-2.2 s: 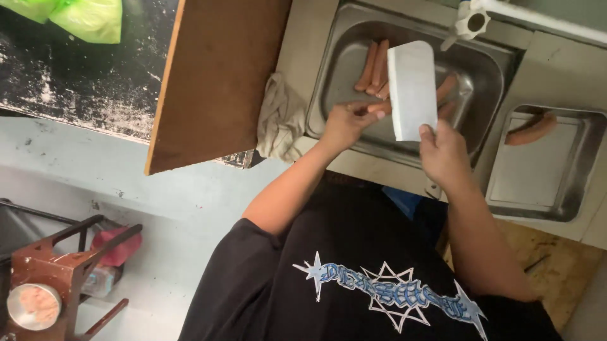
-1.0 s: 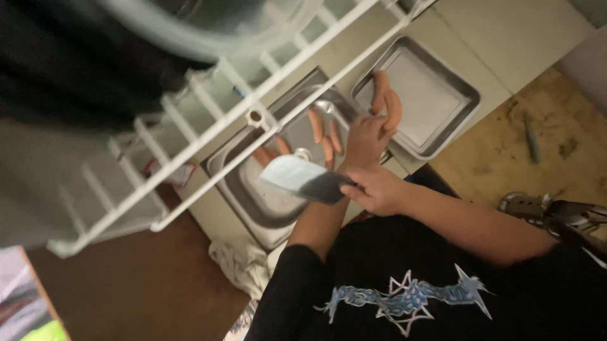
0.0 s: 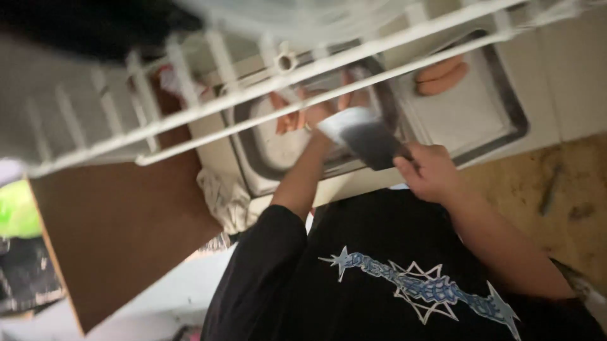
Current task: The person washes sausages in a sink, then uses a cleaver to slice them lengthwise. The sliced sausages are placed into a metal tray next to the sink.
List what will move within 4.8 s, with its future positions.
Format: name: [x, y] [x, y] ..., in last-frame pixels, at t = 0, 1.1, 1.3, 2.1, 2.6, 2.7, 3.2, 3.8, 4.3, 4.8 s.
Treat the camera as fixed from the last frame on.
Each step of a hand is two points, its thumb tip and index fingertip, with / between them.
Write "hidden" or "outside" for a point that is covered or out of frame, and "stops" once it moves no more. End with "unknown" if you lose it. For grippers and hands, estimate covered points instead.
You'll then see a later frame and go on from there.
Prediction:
steel cleaver: [363, 137] [308, 127] [300, 132] [293, 125] [301, 140] [298, 134] [309, 111] [300, 132] [305, 114] [299, 134]
pink sausage: hidden [289, 150] [281, 159] [284, 154] [270, 161] [277, 157] [285, 151] [281, 156] [287, 143] [269, 166]
left hand: [331, 105]/[321, 81] [296, 158]/[292, 154] [288, 165]/[285, 162] [289, 167]/[288, 164] [276, 161]/[281, 160] [281, 162]/[285, 161] [284, 160]/[285, 157] [288, 163]/[287, 158] [285, 153]/[284, 149] [279, 163]/[280, 155]
right hand: [394, 158]/[405, 160] [340, 147]/[361, 151] [332, 153]/[352, 156] [325, 151]/[343, 155] [332, 162]/[351, 165] [330, 160]/[350, 163] [336, 143]/[352, 147] [327, 158]/[347, 163] [332, 143]/[349, 149] [324, 158]/[343, 161]

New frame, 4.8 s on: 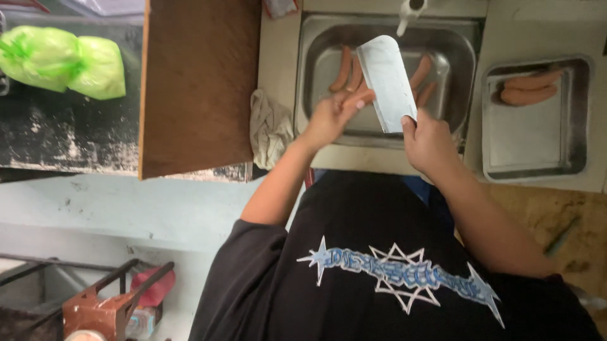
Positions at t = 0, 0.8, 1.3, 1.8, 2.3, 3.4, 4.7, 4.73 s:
steel cleaver: [387, 84] [394, 75] [399, 77] [401, 69] [437, 65] [439, 80] outside outside
pink sausage: [357, 99] [362, 99] [372, 101] [360, 92] [369, 71] [402, 96] [556, 91] [556, 91]
left hand: [373, 97]/[369, 94] [376, 107]/[375, 100] [380, 105]/[386, 96] [370, 93]/[372, 92] [367, 73]/[377, 72] [404, 98]/[399, 108] [533, 115]/[559, 95] [534, 112]/[556, 93]
right hand: [404, 117]/[416, 128] [413, 109]/[421, 121] [415, 112]/[424, 126] [403, 116]/[402, 121] [429, 112]/[436, 94] [444, 121]/[442, 134] [592, 161]/[580, 169] [591, 158]/[578, 167]

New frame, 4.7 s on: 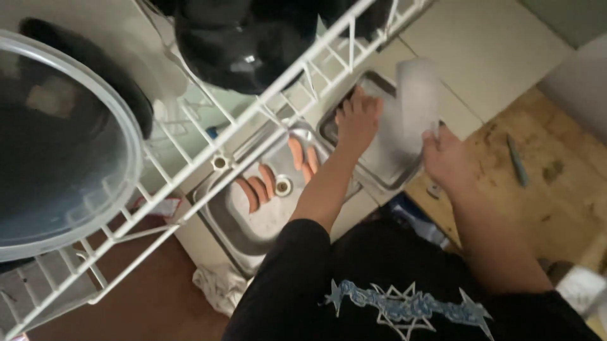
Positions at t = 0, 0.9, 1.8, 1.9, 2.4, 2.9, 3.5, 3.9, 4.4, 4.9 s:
steel cleaver: [418, 105] [338, 142] [274, 203] [263, 207] [239, 217] [246, 209] [255, 217] [250, 205] stops
pink sausage: [372, 104] [373, 117] stops
pink sausage: [268, 180] hidden [252, 223] [244, 232] [239, 251] [244, 242] [219, 260] [240, 241] [238, 239] [246, 230]
left hand: [376, 123]/[372, 106] [283, 187]/[261, 168] [239, 219]/[248, 212] [238, 233]/[244, 227] [244, 255]/[236, 242] [251, 248]/[243, 235] [225, 259]/[218, 243] [245, 249]/[238, 236] [241, 242]/[233, 233] [251, 236]/[243, 225]
right hand: [427, 134]/[435, 138] [360, 158]/[371, 163] [300, 213]/[317, 209] [290, 218]/[308, 212] [265, 226]/[281, 221] [272, 221]/[286, 215] [279, 227]/[289, 220] [275, 218]/[287, 213] [273, 222]/[290, 216] [272, 217]/[289, 212]

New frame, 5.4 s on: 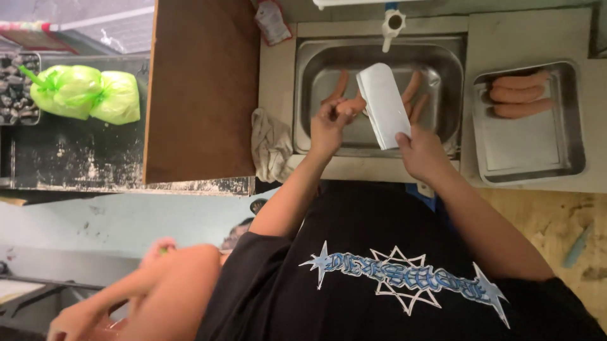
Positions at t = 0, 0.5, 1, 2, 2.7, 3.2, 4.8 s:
steel cleaver: [384, 106] [407, 92] [418, 113] [457, 106] [516, 89] [538, 106] [507, 109]
pink sausage: [351, 106] [388, 123] [398, 119] [450, 125] [482, 128] [533, 137] [536, 126]
pink sausage: [358, 98] [358, 98] [358, 98] [358, 98] [358, 98] [358, 98] [401, 117]
left hand: [349, 110]/[344, 103] [380, 130]/[377, 113] [389, 123]/[383, 111] [429, 130]/[423, 121] [452, 131]/[449, 119] [492, 141]/[494, 130] [410, 100]/[411, 93]
right hand: [398, 134]/[408, 140] [421, 122]/[433, 132] [432, 141]/[442, 150] [462, 137]/[468, 154] [511, 127]/[504, 139] [536, 140]/[530, 148] [510, 147]/[514, 164]

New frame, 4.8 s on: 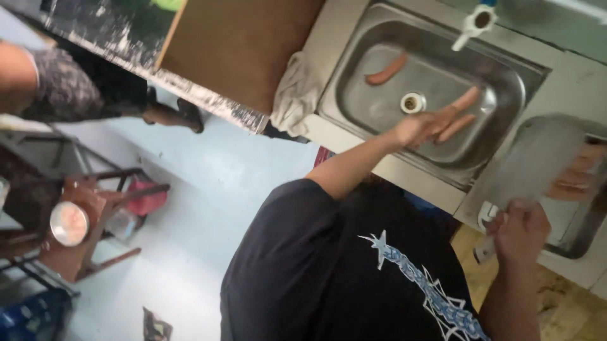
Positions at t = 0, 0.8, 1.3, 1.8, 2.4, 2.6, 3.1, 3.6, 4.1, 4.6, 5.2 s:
steel cleaver: [536, 166] [451, 100] [455, 93] [432, 106] [470, 98] [469, 92] [450, 75] [443, 97] [448, 87] [439, 86] [446, 82]
pink sausage: [432, 125] [408, 111] [409, 109] [398, 99] [401, 94] [406, 86] [384, 101] [399, 101] [399, 106] [394, 105] [399, 109]
left hand: [450, 113]/[455, 107] [403, 114]/[407, 108] [402, 113]/[401, 112] [391, 102]/[389, 110] [398, 96]/[409, 95] [397, 87]/[404, 85] [380, 106]/[394, 104] [397, 109]/[396, 100] [399, 114]/[392, 110] [390, 109]/[392, 103] [403, 114]/[410, 109]
right hand: [516, 202]/[510, 220] [465, 141]/[475, 159] [461, 134]/[466, 153] [440, 142]/[449, 158] [486, 138]/[488, 131] [479, 122]/[489, 109] [457, 123]/[460, 137] [451, 135]/[459, 152] [456, 127]/[464, 142] [447, 125]/[452, 141] [450, 124]/[455, 136]

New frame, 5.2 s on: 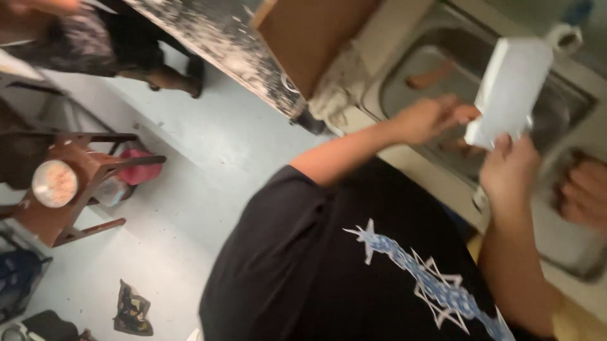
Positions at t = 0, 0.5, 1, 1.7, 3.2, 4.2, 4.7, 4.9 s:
steel cleaver: [508, 93] [543, 97] [490, 112] [548, 105] outside [528, 156] [510, 116] [504, 129]
pink sausage: [462, 114] [473, 105] [465, 99] [504, 128] outside [582, 220] stops
pink sausage: [431, 77] [431, 77] [431, 77] [431, 77] [431, 77] [471, 120] [469, 130] [464, 108]
left hand: [464, 119]/[470, 114] [447, 110]/[447, 108] [456, 108]/[452, 106] [476, 132]/[479, 119] [555, 212]/[599, 218] [478, 115]/[465, 130] [467, 128]/[464, 128] [462, 110]/[463, 113]
right hand: [505, 136]/[504, 148] [533, 134]/[529, 155] [493, 151]/[492, 172] [537, 141]/[529, 155] [574, 305]/[582, 311] [526, 196]/[525, 209] [515, 158]/[522, 176] [511, 170]/[517, 187]

